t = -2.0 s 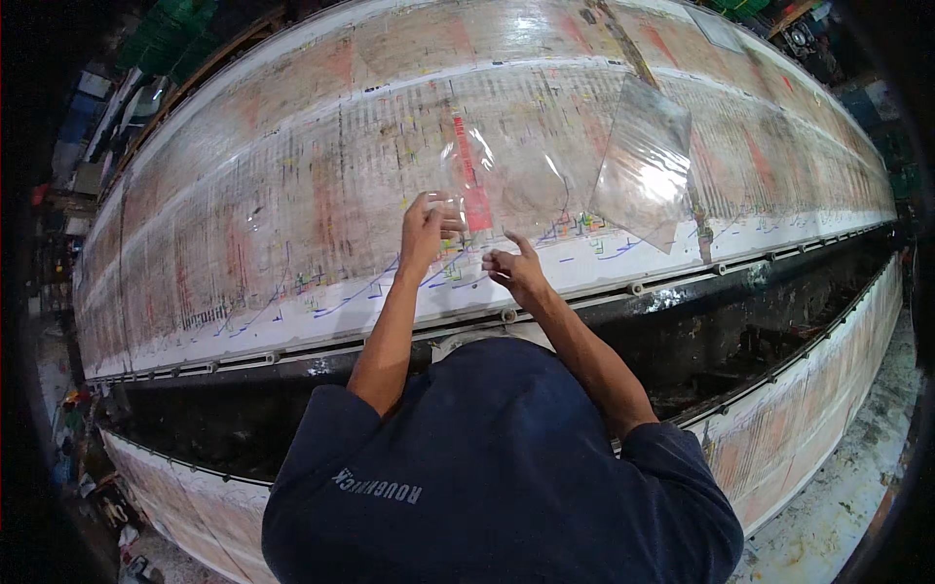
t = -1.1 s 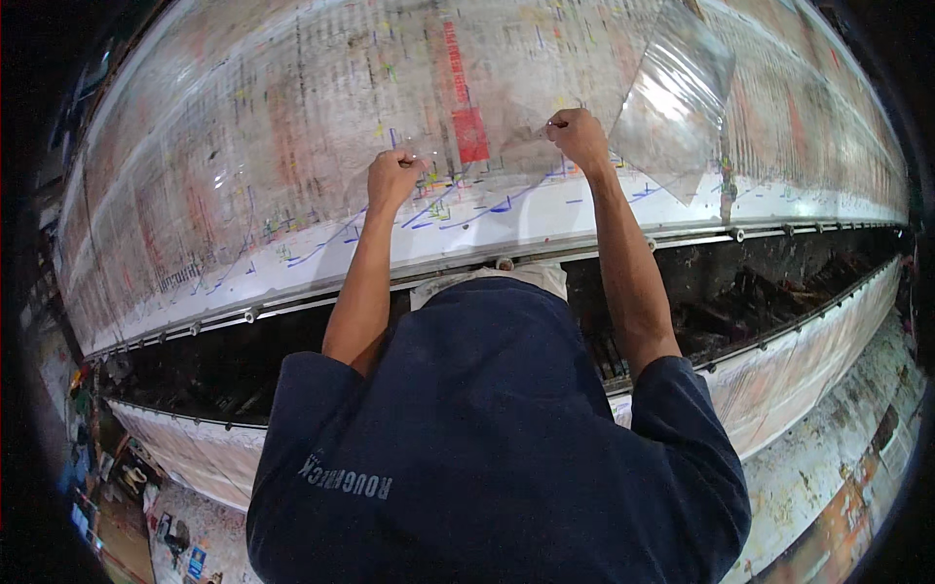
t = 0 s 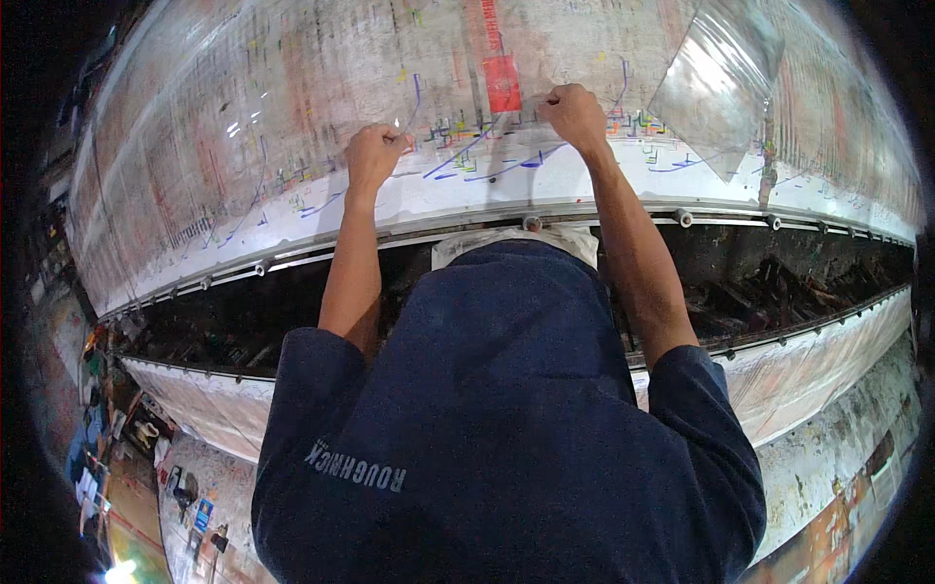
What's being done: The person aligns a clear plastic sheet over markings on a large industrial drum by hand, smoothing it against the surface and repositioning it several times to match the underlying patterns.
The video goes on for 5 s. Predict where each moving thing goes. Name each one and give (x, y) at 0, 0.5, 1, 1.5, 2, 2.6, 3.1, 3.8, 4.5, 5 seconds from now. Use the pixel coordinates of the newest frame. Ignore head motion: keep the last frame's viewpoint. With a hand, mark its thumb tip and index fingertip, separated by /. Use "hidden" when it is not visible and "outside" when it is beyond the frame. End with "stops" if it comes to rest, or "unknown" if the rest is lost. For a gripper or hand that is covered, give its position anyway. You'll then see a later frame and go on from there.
stack of clear plastic sheets: (719, 80) (719, 80) (719, 80) (719, 80) (719, 80) (719, 80) (717, 62) (829, 102) (790, 97) (788, 100)
clear plastic sheet: (467, 61) (465, 64) (463, 66) (458, 65) (464, 46) (461, 38) (451, 36) stops
left hand: (411, 136)/(399, 139) (401, 144)/(388, 150) (405, 149)/(391, 154) (407, 151)/(394, 156) (441, 109)/(429, 82) (480, 51)/(462, 16) (612, 75)/(593, 45) (787, 119)/(785, 83) (741, 134)/(742, 98) (745, 147)/(746, 111)
right hand: (544, 107)/(553, 104) (534, 112)/(541, 112) (532, 115)/(546, 114) (538, 115)/(550, 115) (545, 111)/(557, 98) (538, 118)/(541, 109) (713, 157)/(734, 166) (832, 179)/(836, 156) (760, 124)/(755, 121) (734, 103)/(733, 112)

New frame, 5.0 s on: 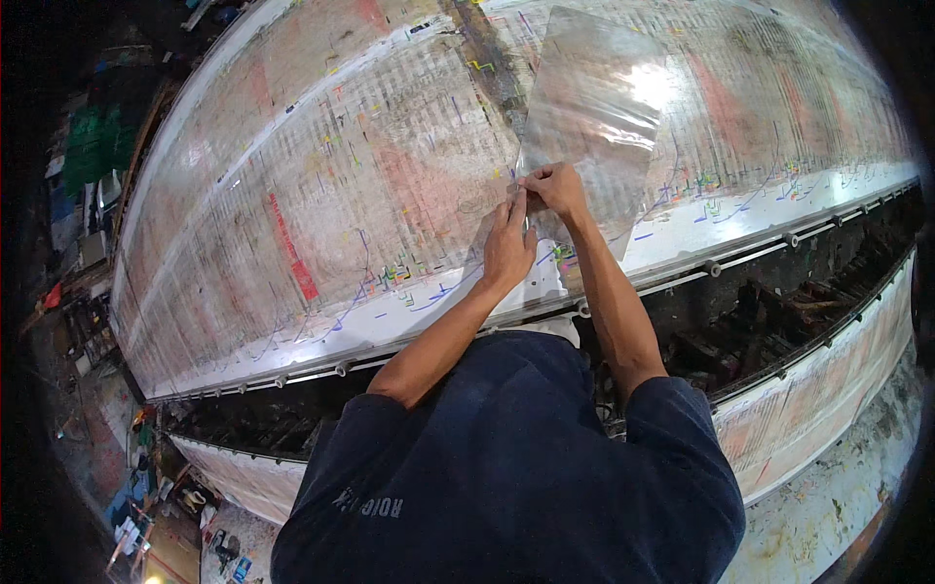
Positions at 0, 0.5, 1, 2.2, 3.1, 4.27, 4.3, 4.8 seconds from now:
stack of clear plastic sheets: (593, 128) (593, 127) (602, 125) (618, 130) stops
clear plastic sheet: (593, 128) (593, 127) (607, 110) (420, 188) (362, 209) (364, 217) (363, 217) (352, 220)
left hand: (531, 233)/(518, 191) (528, 228)/(518, 188) (549, 217)/(528, 186) (372, 170)/(387, 167) (353, 259)/(341, 267) (354, 263)/(343, 268) (354, 263)/(342, 268) (380, 248)/(369, 228)
right hand: (521, 180)/(531, 187) (523, 179)/(531, 185) (598, 171)/(603, 179) (470, 235)/(466, 232) (446, 248)/(458, 240) (447, 250)/(456, 243) (446, 250)/(456, 243) (412, 265)/(412, 234)

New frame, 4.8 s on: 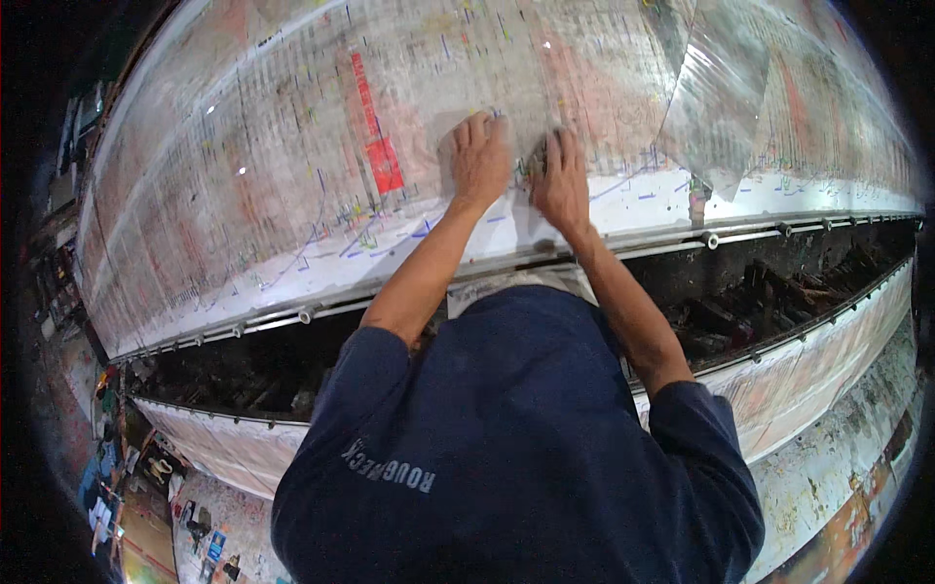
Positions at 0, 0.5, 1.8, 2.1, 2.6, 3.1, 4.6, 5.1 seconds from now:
stack of clear plastic sheets: (719, 99) (719, 99) (771, 88) (755, 94) (756, 89) (761, 92) (770, 103) (770, 103)
clear plastic sheet: (497, 95) (490, 104) (467, 91) stops
clear plastic sheet: hidden hidden hidden hidden hidden (796, 90) (632, 75) (627, 85)
left hand: (501, 143)/(494, 116) (507, 85)/(489, 47) (777, 133)/(774, 98) (746, 132)/(741, 101) (740, 140)/(738, 114) (756, 177)/(754, 144) (571, 110)/(559, 109) (576, 126)/(555, 128)
right hand: (543, 168)/(557, 132) (529, 189)/(551, 146) (822, 179)/(831, 155) (780, 179)/(791, 168) (776, 170)/(790, 162) (785, 120)/(781, 122) (682, 158)/(685, 156) (678, 171)/(685, 166)

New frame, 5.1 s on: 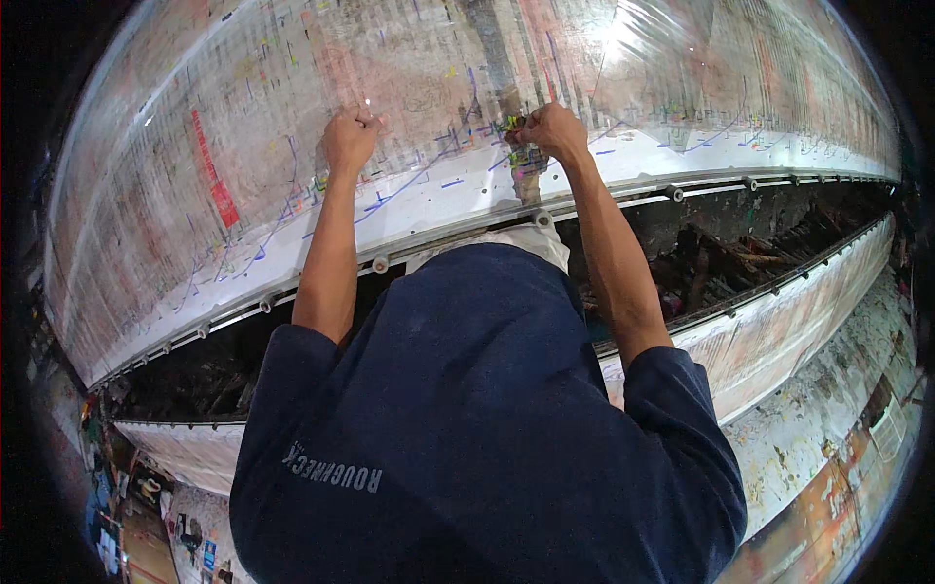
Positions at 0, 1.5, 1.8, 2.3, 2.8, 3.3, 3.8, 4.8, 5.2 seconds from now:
stack of clear plastic sheets: (653, 44) (653, 44) (653, 44) (653, 44) (653, 44) (656, 34) (759, 52) (742, 60) (738, 61)
clear plastic sheet: (438, 61) (431, 72) (431, 69) (412, 64) (419, 58) (385, 62) stops
left hand: (385, 120)/(366, 128) (388, 131)/(370, 138) (380, 126)/(369, 117) (433, 33)/(417, 5) (441, 29)/(421, 2) (612, 75)/(584, 58) (719, 71)/(712, 44) (717, 94)/(715, 74) (747, 122)/(726, 119)
right hand: (516, 142)/(531, 134) (526, 136)/(537, 132) (524, 135)/(533, 123) (512, 158)/(499, 117) (599, 94)/(604, 87) (657, 119)/(662, 115) (778, 120)/(795, 100) (740, 132)/(751, 121) (744, 129)/(736, 126)

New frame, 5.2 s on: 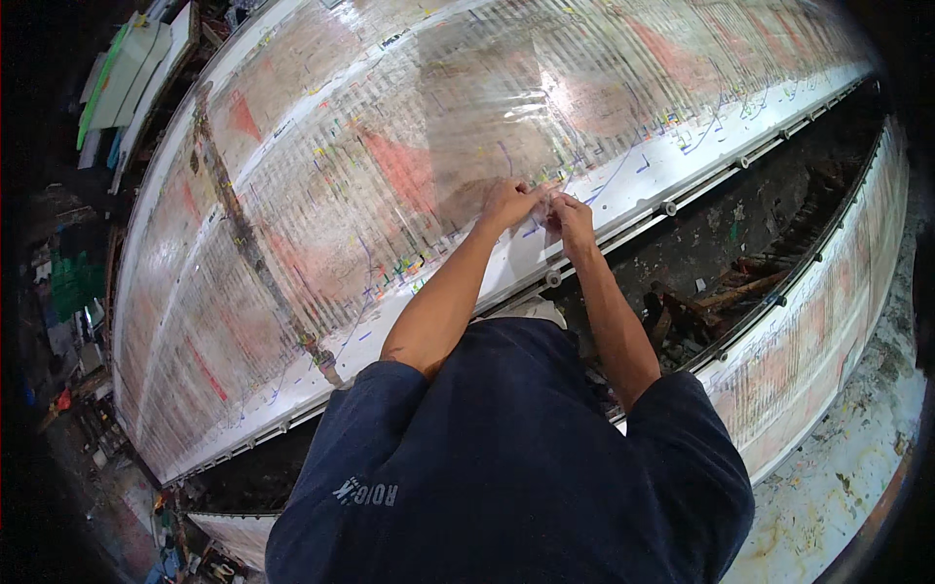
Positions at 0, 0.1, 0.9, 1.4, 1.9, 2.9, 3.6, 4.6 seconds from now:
stack of clear plastic sheets: (486, 124) (483, 124) (484, 124) (485, 123) (483, 123) (481, 125) (490, 122) (469, 154)
clear plastic sheet: hidden hidden (484, 124) (485, 123) (483, 123) (481, 122) (326, 65) (356, 236)
left hand: (545, 185)/(525, 198) (545, 183)/(525, 199) (540, 174)/(524, 194) (541, 184)/(529, 193) (537, 188)/(529, 188) (532, 192)/(530, 192) outside (347, 287)/(348, 294)
right hand: (551, 194)/(542, 196) (544, 196)/(536, 198) (547, 179)/(542, 184) (543, 182)/(541, 185) (543, 184)/(538, 187) (548, 187)/(543, 195) (554, 191)/(562, 193) (424, 275)/(424, 267)

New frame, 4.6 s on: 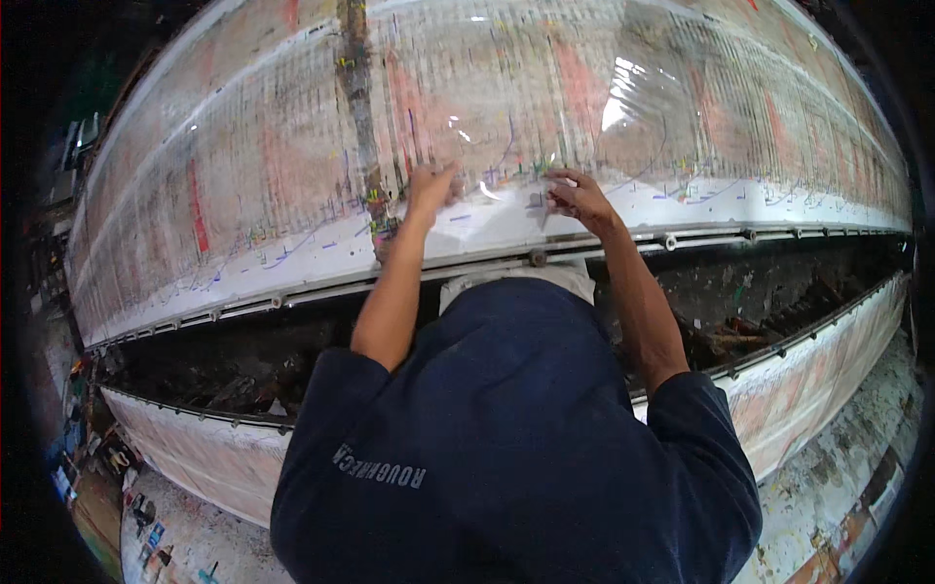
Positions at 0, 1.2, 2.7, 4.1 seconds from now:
clear plastic sheet: (489, 117) (464, 115) (462, 122) (462, 92)
left hand: (448, 164)/(435, 175) (409, 152)/(396, 158) (420, 148)/(408, 131) (587, 132)/(552, 113)
right hand: (549, 185)/(543, 179) (534, 194)/(542, 188) (537, 189)/(544, 184) (646, 178)/(663, 171)

